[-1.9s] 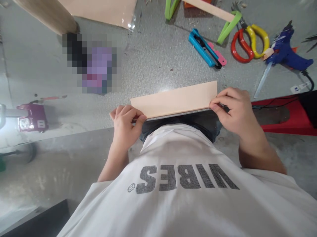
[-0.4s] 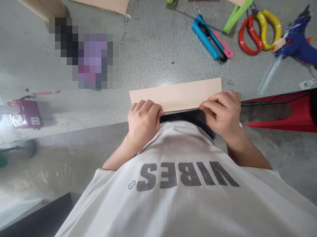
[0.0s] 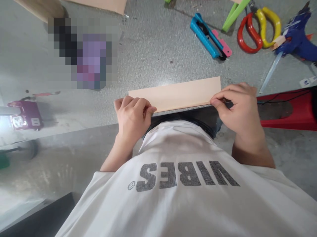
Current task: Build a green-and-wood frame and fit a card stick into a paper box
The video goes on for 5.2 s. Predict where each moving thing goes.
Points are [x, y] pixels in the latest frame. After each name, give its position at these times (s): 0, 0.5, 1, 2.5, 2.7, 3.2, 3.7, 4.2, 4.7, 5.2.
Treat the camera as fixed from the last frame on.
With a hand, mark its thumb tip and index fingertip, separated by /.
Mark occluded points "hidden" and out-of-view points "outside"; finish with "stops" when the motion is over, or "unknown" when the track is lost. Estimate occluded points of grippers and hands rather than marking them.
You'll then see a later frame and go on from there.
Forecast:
left hand: [153, 104]/[147, 112] [146, 104]/[138, 112] [144, 107]/[136, 112] [166, 122]/[169, 109] [168, 122]/[169, 108] [174, 122]/[172, 107] [180, 123]/[182, 102] [180, 122]/[180, 103] [174, 119]/[173, 103] [165, 118]/[168, 106]
right hand: [211, 99]/[209, 105] [213, 97]/[217, 103] [216, 95]/[221, 102] [185, 104]/[183, 107] [184, 101]/[183, 104] [185, 102]/[184, 100] [195, 102]/[191, 100] [217, 95]/[210, 93] [210, 100]/[203, 97] [202, 108]/[198, 100]

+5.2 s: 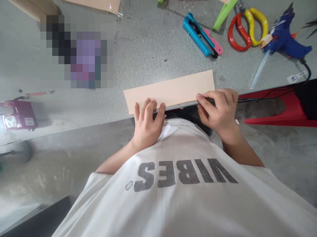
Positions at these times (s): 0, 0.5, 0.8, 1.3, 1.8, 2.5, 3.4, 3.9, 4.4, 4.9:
left hand: [161, 116]/[164, 104] [147, 111]/[155, 114] [150, 105]/[148, 111] [142, 106]/[141, 109] [141, 106]/[141, 105] [140, 107]/[150, 106] [168, 118]/[163, 100] [156, 115]/[157, 106] [150, 111]/[150, 112] [146, 107]/[142, 112]
right hand: [197, 105]/[193, 98] [203, 100]/[201, 106] [206, 97]/[202, 105] [206, 95]/[205, 101] [205, 93]/[206, 99] [204, 97]/[201, 93] [177, 113]/[168, 101] [202, 104]/[197, 99] [205, 98]/[202, 103] [208, 96]/[205, 101]

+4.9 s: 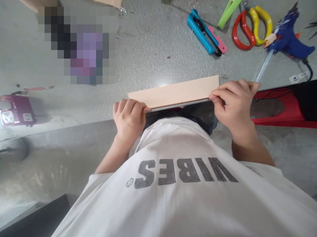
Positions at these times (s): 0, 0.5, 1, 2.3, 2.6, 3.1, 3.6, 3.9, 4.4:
left hand: [147, 105]/[143, 110] [135, 102]/[139, 104] [156, 116]/[152, 103] [145, 112]/[143, 108] [144, 111]/[139, 110] [139, 106]/[137, 112] [134, 108]/[141, 106] [147, 117]/[148, 104] [159, 116]/[153, 100]
right hand: [210, 95]/[206, 100] [210, 93]/[211, 94] [183, 106]/[173, 100] [209, 97]/[206, 101] [209, 97]/[206, 102] [210, 94]/[210, 98] [210, 91]/[208, 91] [194, 95]/[185, 94] [160, 118]/[154, 101]

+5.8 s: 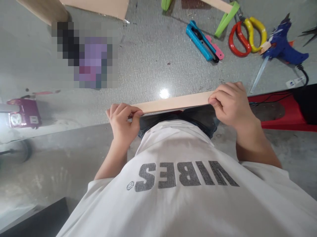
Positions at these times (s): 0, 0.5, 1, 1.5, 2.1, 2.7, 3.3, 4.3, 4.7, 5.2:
peach card strip: [175, 103] [172, 103] [173, 103] [172, 104] [171, 105] [175, 102] [171, 104] [170, 105] stops
left hand: [139, 108]/[139, 114] [130, 113]/[137, 109] [161, 121]/[155, 107] [163, 121]/[155, 106] [153, 112]/[155, 110] [144, 104]/[144, 107] [146, 106]/[147, 107] [145, 108]/[145, 110] [141, 110]/[142, 113] [143, 115]/[145, 116]
right hand: [207, 99]/[208, 105] [205, 98]/[204, 100] [171, 117]/[159, 106] [179, 119]/[173, 106] [208, 104]/[204, 104] [209, 97]/[206, 102] [194, 105]/[184, 104] [190, 100]/[188, 106] [189, 101]/[189, 105] [192, 104]/[191, 110]

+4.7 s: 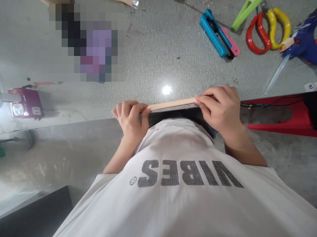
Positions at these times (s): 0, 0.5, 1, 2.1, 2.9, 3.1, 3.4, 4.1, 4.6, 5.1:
peach card strip: [174, 103] [174, 104] [178, 103] [179, 101] [178, 96] stops
left hand: [146, 107]/[146, 109] [148, 111]/[149, 112] [157, 112]/[165, 109] [192, 115]/[194, 98] [192, 110]/[194, 91] [192, 110]/[193, 91] [192, 110]/[194, 92] [192, 112]/[194, 92] [189, 114]/[192, 93] [175, 115]/[174, 95]
right hand: [196, 99]/[195, 104] [199, 103]/[197, 109] [208, 100]/[201, 103] [197, 101]/[193, 104] [195, 99]/[190, 97] [196, 98]/[191, 100] [196, 97]/[191, 103] [198, 99]/[194, 96] [196, 101]/[193, 96] [189, 106]/[191, 91]

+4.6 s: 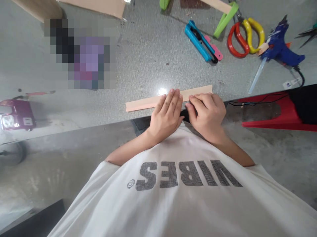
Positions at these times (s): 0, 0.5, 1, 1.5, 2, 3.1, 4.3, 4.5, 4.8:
peach card strip: [169, 98] [169, 98] [171, 99] [173, 106] [172, 105] [173, 107] stops
left hand: [182, 116]/[183, 96] [169, 118]/[166, 99] [145, 118]/[141, 107] [138, 114]/[139, 116] [136, 110]/[134, 115] [180, 121]/[184, 104] [135, 116]/[138, 118] [132, 112]/[135, 117] [128, 110]/[133, 117]
right hand: [187, 103]/[185, 98] [181, 108]/[183, 94] [199, 105]/[196, 98] [207, 103]/[204, 109] [208, 99]/[208, 105] [185, 115]/[181, 107] [195, 107]/[198, 102] [192, 107]/[197, 104] [195, 108]/[197, 103]

